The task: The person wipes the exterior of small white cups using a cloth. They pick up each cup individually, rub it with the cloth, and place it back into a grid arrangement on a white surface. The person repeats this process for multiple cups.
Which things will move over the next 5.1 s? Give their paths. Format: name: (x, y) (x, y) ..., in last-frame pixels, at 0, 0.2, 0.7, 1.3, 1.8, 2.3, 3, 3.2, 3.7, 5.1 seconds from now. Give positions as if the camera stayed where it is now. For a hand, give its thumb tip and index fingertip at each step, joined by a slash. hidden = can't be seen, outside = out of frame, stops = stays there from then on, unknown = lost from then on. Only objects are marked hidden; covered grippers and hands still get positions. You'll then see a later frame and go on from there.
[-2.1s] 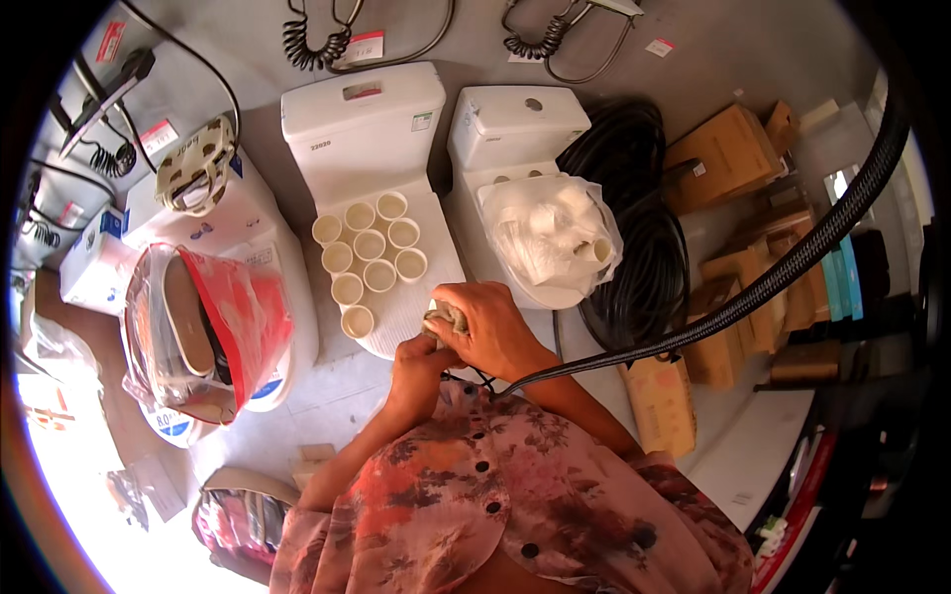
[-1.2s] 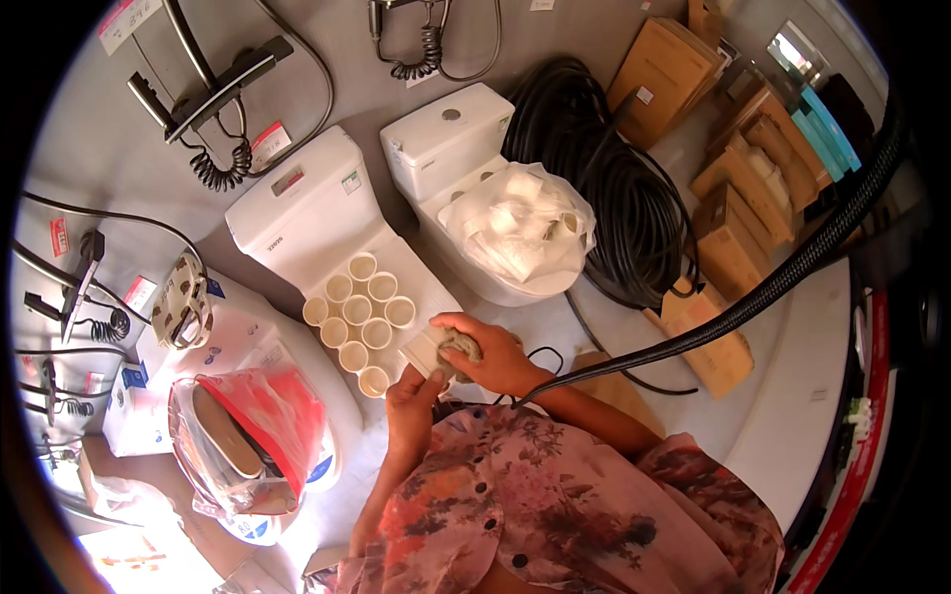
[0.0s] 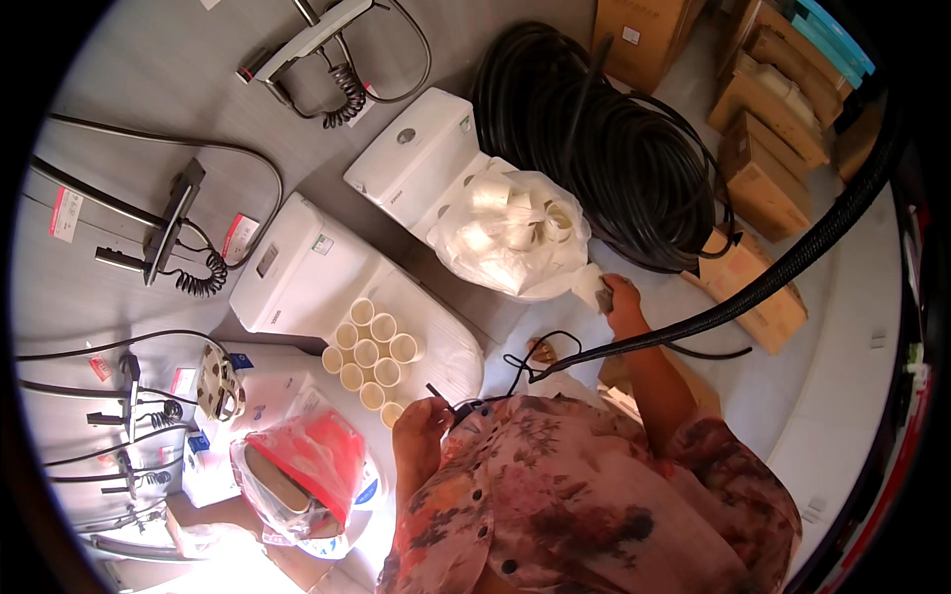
small white plastic cup: (587, 284) (579, 258) (564, 251) (562, 253) (567, 256) (562, 250) (564, 251) (562, 250) (561, 250) (561, 258)
gray-brown wiping cloth: (605, 300) (590, 275) (563, 277) (559, 278) (564, 280) (555, 280) hidden hidden hidden hidden
left hand: (423, 403)/(437, 402) (424, 409)/(437, 408) (426, 411)/(440, 411) (427, 412)/(440, 412) (424, 407)/(438, 408) (410, 405)/(422, 404) (402, 410)/(412, 408) (405, 410)/(415, 408) (409, 415)/(419, 413) (413, 402)/(422, 399)
right hand: (608, 275)/(608, 273) (591, 254)/(594, 250) (557, 262)/(557, 258) (553, 269)/(554, 262) (558, 270)/(561, 265) (551, 274)/(553, 267) (545, 273)/(542, 264) (547, 276)/(547, 271) (544, 268)/(546, 268) (579, 307)/(585, 310)

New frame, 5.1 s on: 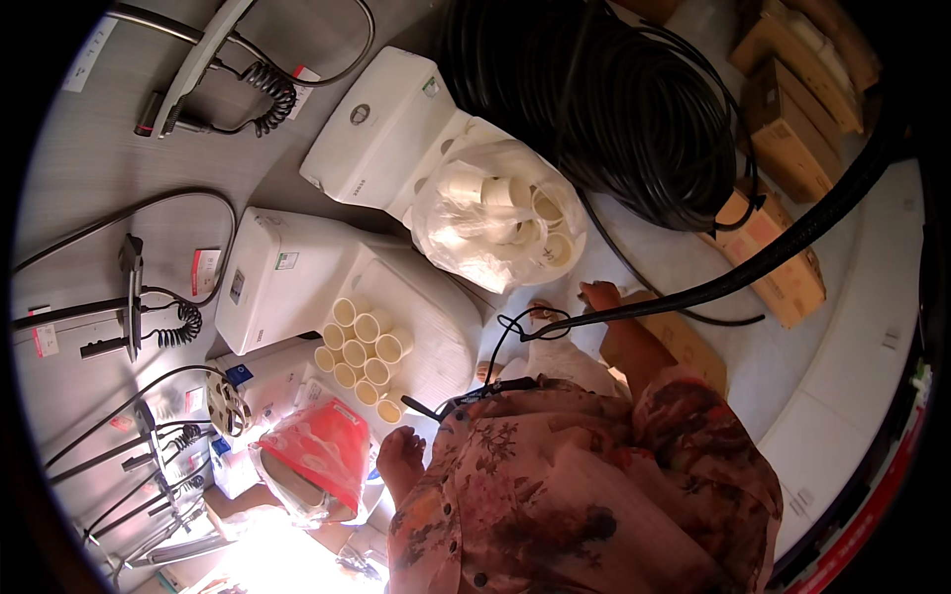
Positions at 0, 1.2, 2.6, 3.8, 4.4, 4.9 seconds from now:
left hand: (394, 434)/(402, 430) (404, 455)/(411, 451) (408, 449)/(407, 460) (439, 496)/(445, 498) (449, 505)/(454, 504) (426, 419)/(415, 410)
right hand: (577, 292)/(584, 294) (560, 266)/(562, 272) (608, 395)/(610, 397) (537, 328)/(534, 320) (521, 324)/(528, 314) (619, 344)/(620, 337)

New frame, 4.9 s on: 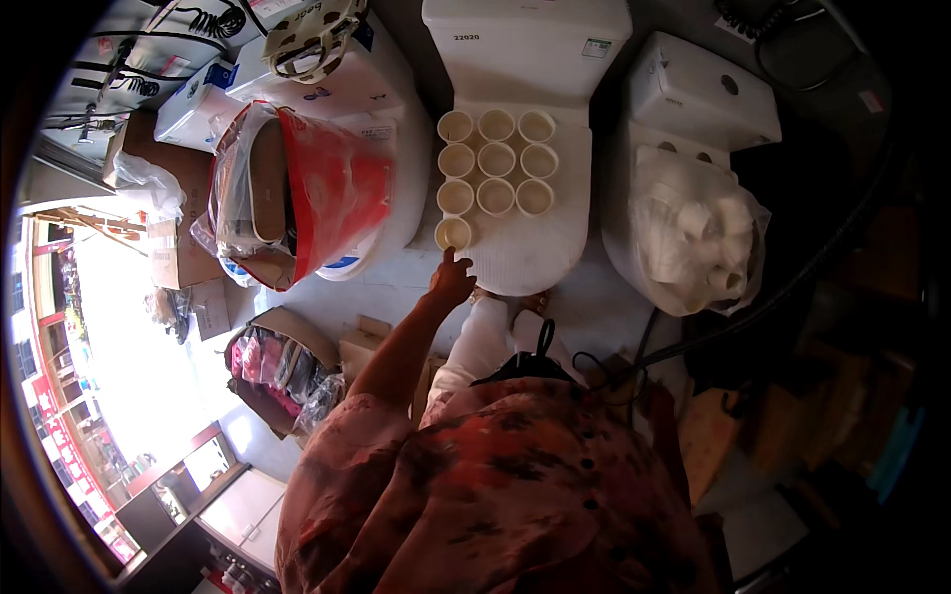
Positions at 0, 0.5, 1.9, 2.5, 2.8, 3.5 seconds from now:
small white plastic cup: (453, 235) (457, 240) (493, 294) (449, 378) (437, 437) (428, 397)
gray-brown wiping cloth: hidden hidden (529, 236) (543, 291) (542, 323) (551, 374)
left hand: (473, 280)/(468, 261) (484, 270)/(475, 262) (461, 293)/(463, 275) (412, 340)/(427, 337) (415, 401)/(446, 391) (412, 380)/(452, 364)
right hand: (648, 394)/(650, 390) (653, 409)/(652, 405) (521, 240)/(515, 217) (545, 300)/(533, 274) (541, 354)/(534, 327) (525, 371)/(532, 350)

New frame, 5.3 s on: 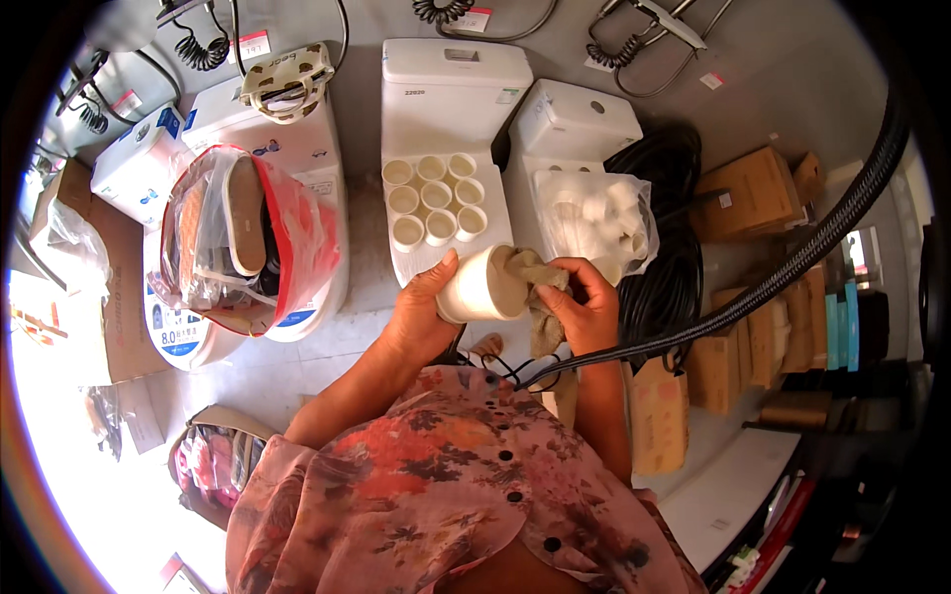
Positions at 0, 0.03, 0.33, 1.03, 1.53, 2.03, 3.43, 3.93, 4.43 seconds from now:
small white plastic cup: (480, 285) (480, 286) (473, 290) (475, 295) (492, 301) (487, 308) (566, 314) (586, 326) (607, 335)
gray-brown wiping cloth: (539, 290) (539, 291) (518, 290) (515, 311) hidden hidden hidden (616, 336) (637, 344)
left hand: (449, 254)/(483, 253) (449, 254)/(484, 254) (449, 260)/(480, 261) (474, 285)/(485, 285) (497, 306)/(504, 305) (488, 287)/(497, 293) (553, 341)/(556, 319) (577, 358)/(582, 342) (597, 354)/(594, 346)
right hand: (536, 289)/(548, 269) (535, 291)/(547, 272) (512, 303)/(516, 276) (491, 303)/(489, 287) (494, 297)/(492, 288) (507, 307)/(511, 289) (571, 320)/(576, 309) (594, 330)/(603, 310) (623, 335)/(631, 320)

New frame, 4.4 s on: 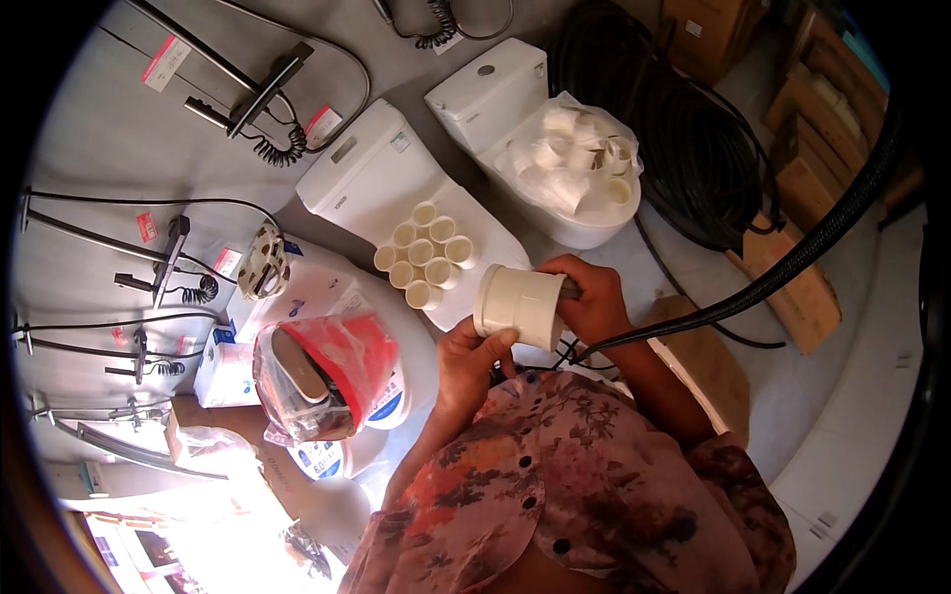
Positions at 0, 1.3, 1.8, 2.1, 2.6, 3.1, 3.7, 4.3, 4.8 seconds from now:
small white plastic cup: (519, 307) (566, 272) (577, 262) (568, 268) (594, 273) (578, 274) (589, 310) (578, 299) (567, 289)
gray-brown wiping cloth: (569, 291) (612, 265) (623, 256) (628, 262) (636, 271) (658, 248) (602, 268) (612, 274) (612, 267)
left hand: (511, 334)/(513, 325) (557, 282)/(562, 291) (567, 299)/(570, 283) (566, 302)/(567, 277) (585, 295)/(585, 280) (576, 304)/(574, 279) (577, 343)/(582, 329) (573, 327)/(576, 306) (556, 303)/(560, 293)
right hand: (542, 295)/(544, 273) (589, 268)/(595, 248) (597, 252)/(599, 249) (568, 275)/(571, 253) (615, 265)/(620, 245) (651, 251)/(655, 227) (609, 271)/(606, 260) (607, 285)/(610, 269) (604, 257)/(593, 247)

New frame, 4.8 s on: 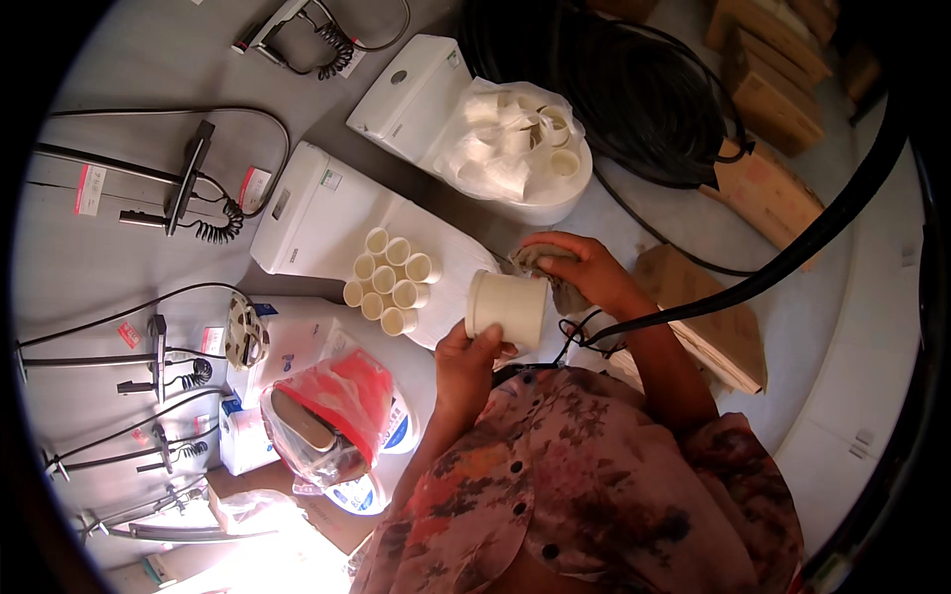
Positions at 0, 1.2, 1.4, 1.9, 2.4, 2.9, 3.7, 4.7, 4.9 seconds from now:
small white plastic cup: (507, 309) (504, 283) (510, 283) (521, 284) (516, 273) (517, 272) (506, 272) (476, 263) (464, 266)
gray-brown wiping cloth: (551, 270) (549, 273) (552, 255) (566, 265) (558, 307) (562, 313) (578, 244) (546, 265) (532, 279)
left hand: (497, 328)/(501, 313) (481, 289)/(499, 290) (475, 287)/(498, 284) (484, 285)/(506, 284) (501, 285)/(511, 282) (528, 301)/(526, 293) (510, 287)/(514, 283) (461, 286)/(476, 272) (448, 287)/(465, 274)
right hand: (540, 263)/(527, 253) (527, 274)/(527, 259) (535, 257)/(536, 244) (555, 258)/(550, 241) (534, 277)/(526, 268) (535, 286)/(519, 280) (567, 248)/(562, 227) (531, 247)/(527, 241) (507, 262)/(505, 253)

